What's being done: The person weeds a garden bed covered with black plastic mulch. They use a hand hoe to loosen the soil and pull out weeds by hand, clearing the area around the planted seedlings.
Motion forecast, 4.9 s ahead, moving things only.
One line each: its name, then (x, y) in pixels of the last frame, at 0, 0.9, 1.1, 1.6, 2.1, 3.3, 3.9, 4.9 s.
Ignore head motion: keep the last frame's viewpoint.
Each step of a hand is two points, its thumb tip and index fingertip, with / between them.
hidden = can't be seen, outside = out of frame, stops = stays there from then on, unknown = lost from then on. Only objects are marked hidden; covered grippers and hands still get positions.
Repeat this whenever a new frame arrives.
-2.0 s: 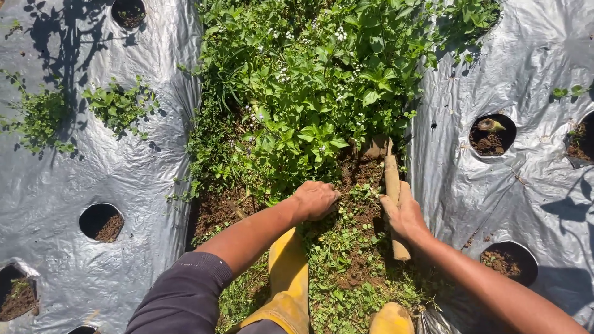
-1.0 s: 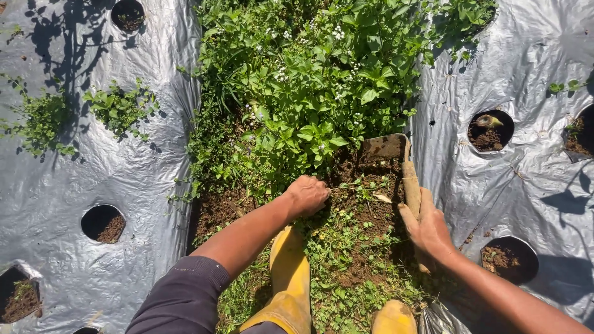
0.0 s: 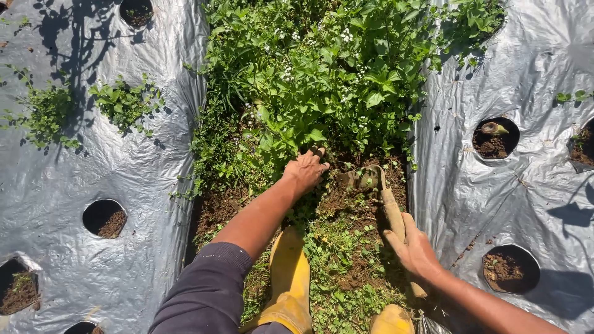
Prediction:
hand hoe with wooden handle: (391, 208) (372, 148) (362, 155) (372, 146) (376, 147) (356, 181) (375, 173) (367, 229)
left hand: (307, 170)/(326, 166) (314, 180)/(314, 180) (315, 178)/(313, 180) (313, 183)/(314, 183) (317, 188)/(314, 182) (317, 195)/(308, 195) (315, 205)/(314, 207) (325, 225)/(333, 215)
right hand: (387, 234)/(397, 216) (357, 173)/(369, 160) (353, 177)/(365, 163) (356, 167)/(370, 155) (360, 171)/(369, 163) (351, 206)/(361, 194) (365, 200)/(378, 187) (368, 253)/(374, 245)

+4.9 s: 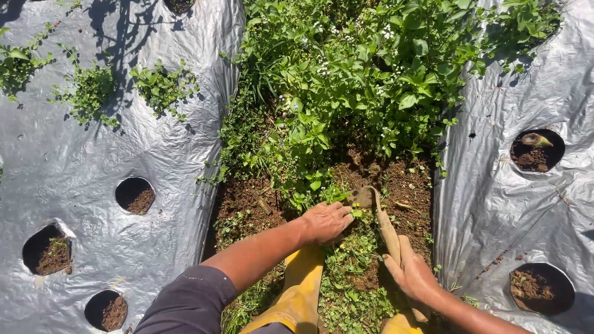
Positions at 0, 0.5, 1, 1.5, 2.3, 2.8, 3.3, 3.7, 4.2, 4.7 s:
hand hoe with wooden handle: (388, 232) (389, 195) (386, 194) (386, 240) (396, 170) (370, 168) (374, 160) (348, 174) (367, 155) (359, 168)
leafy green weed clump: hidden hidden hidden (301, 141) (301, 141) (301, 141) (301, 141) (315, 177) (319, 174) (324, 191)
left hand: (346, 223)/(353, 215) (344, 223)/(338, 222) (330, 225)/(338, 213) (329, 230)/(342, 223) (323, 240)/(322, 240) (309, 209)/(305, 206) (307, 203)/(311, 203) (307, 192)/(311, 171) (322, 200)/(318, 196) (311, 209)/(313, 210)
right hand: (387, 256)/(394, 248) (387, 215)/(398, 205) (379, 221)/(391, 212) (388, 266)/(393, 257) (381, 193)/(397, 183) (363, 190)/(375, 182) (359, 182)/(373, 174) (347, 200)/(355, 190) (357, 173)/(371, 164) (354, 187)/(368, 178)

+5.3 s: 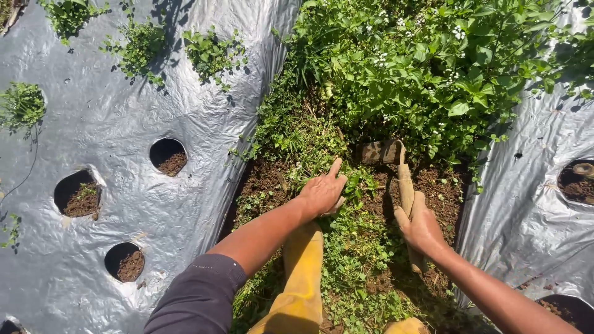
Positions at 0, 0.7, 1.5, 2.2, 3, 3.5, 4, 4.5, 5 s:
hand hoe with wooden handle: (406, 187) (395, 198) (394, 203) (400, 163) (374, 154) (372, 150) (370, 198) (371, 179) (357, 164)
leafy green weed clump: (358, 183) (360, 200) (346, 203) stops
left hand: (337, 186)/(340, 189) (338, 200)/(341, 202) (332, 207)/(342, 198) (330, 196)/(337, 192) (329, 202)/(335, 189) (331, 206)/(337, 189) (330, 210)/(331, 197) (343, 223)/(332, 211) (328, 213)/(319, 203)
right hand: (393, 212)/(408, 203) (385, 226)/(397, 215) (387, 229)/(398, 217) (382, 188)/(397, 182) (364, 176)/(375, 168) (360, 169)/(370, 163) (368, 226)/(373, 212) (370, 206)/(377, 195) (352, 188)/(361, 178)

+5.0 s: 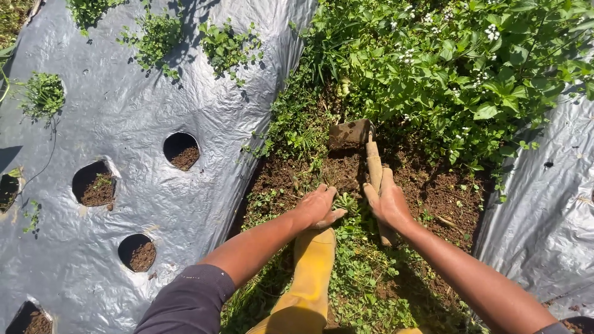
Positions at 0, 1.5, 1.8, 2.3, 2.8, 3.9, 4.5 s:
hand hoe with wooden handle: (374, 165) (403, 233) (419, 234) (438, 205) (420, 235) (447, 239) (444, 250)
left hand: (342, 215)/(332, 204) (364, 218)/(370, 217) (371, 236)/(372, 234) (381, 222)/(381, 230) (365, 231)/(375, 225) (387, 235)/(384, 227) (447, 230)/(440, 219)
right hand: (368, 190)/(377, 180) (404, 260)/(413, 236) (417, 259)/(423, 247) (426, 230)/(439, 220) (418, 260)/(423, 254) (443, 263)/(452, 255) (440, 264)/(460, 246)

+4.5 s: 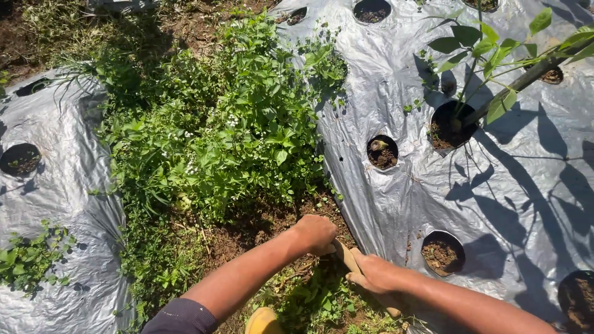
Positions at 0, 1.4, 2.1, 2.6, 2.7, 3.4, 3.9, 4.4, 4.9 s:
hand hoe with wooden handle: (348, 259) (290, 241) (306, 243) stops
left hand: (331, 249)/(321, 245) (259, 228)/(254, 227) (281, 218)/(279, 217) (277, 222)/(282, 205) (276, 223)/(279, 209) (271, 225)/(273, 212) (267, 224)/(268, 212) (259, 223)/(255, 221) (256, 223)/(251, 222)
right hand: (348, 277)/(351, 249) (313, 240)/(316, 239) (320, 189)/(312, 184) (317, 202)/(311, 190) (322, 211)/(312, 196) (330, 184)/(329, 180) (293, 208)/(292, 205) (303, 214)/(308, 216) (293, 193)/(297, 194)

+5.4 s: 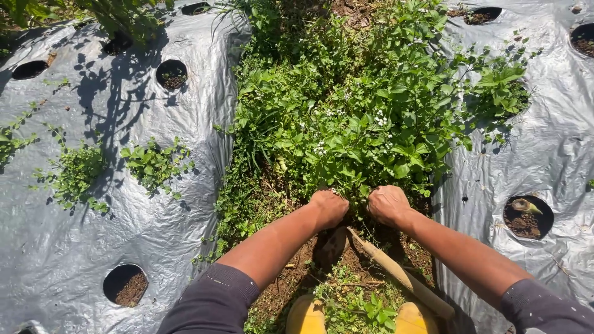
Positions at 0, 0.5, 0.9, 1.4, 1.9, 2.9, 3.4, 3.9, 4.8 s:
right hand: (378, 203)/(382, 211) (383, 203)/(382, 204) (373, 196)/(379, 199) (373, 230)/(368, 224) (389, 196)/(394, 203) (388, 180)/(390, 172) (384, 198)/(386, 200) (390, 180)/(395, 181) (404, 185)/(406, 190)

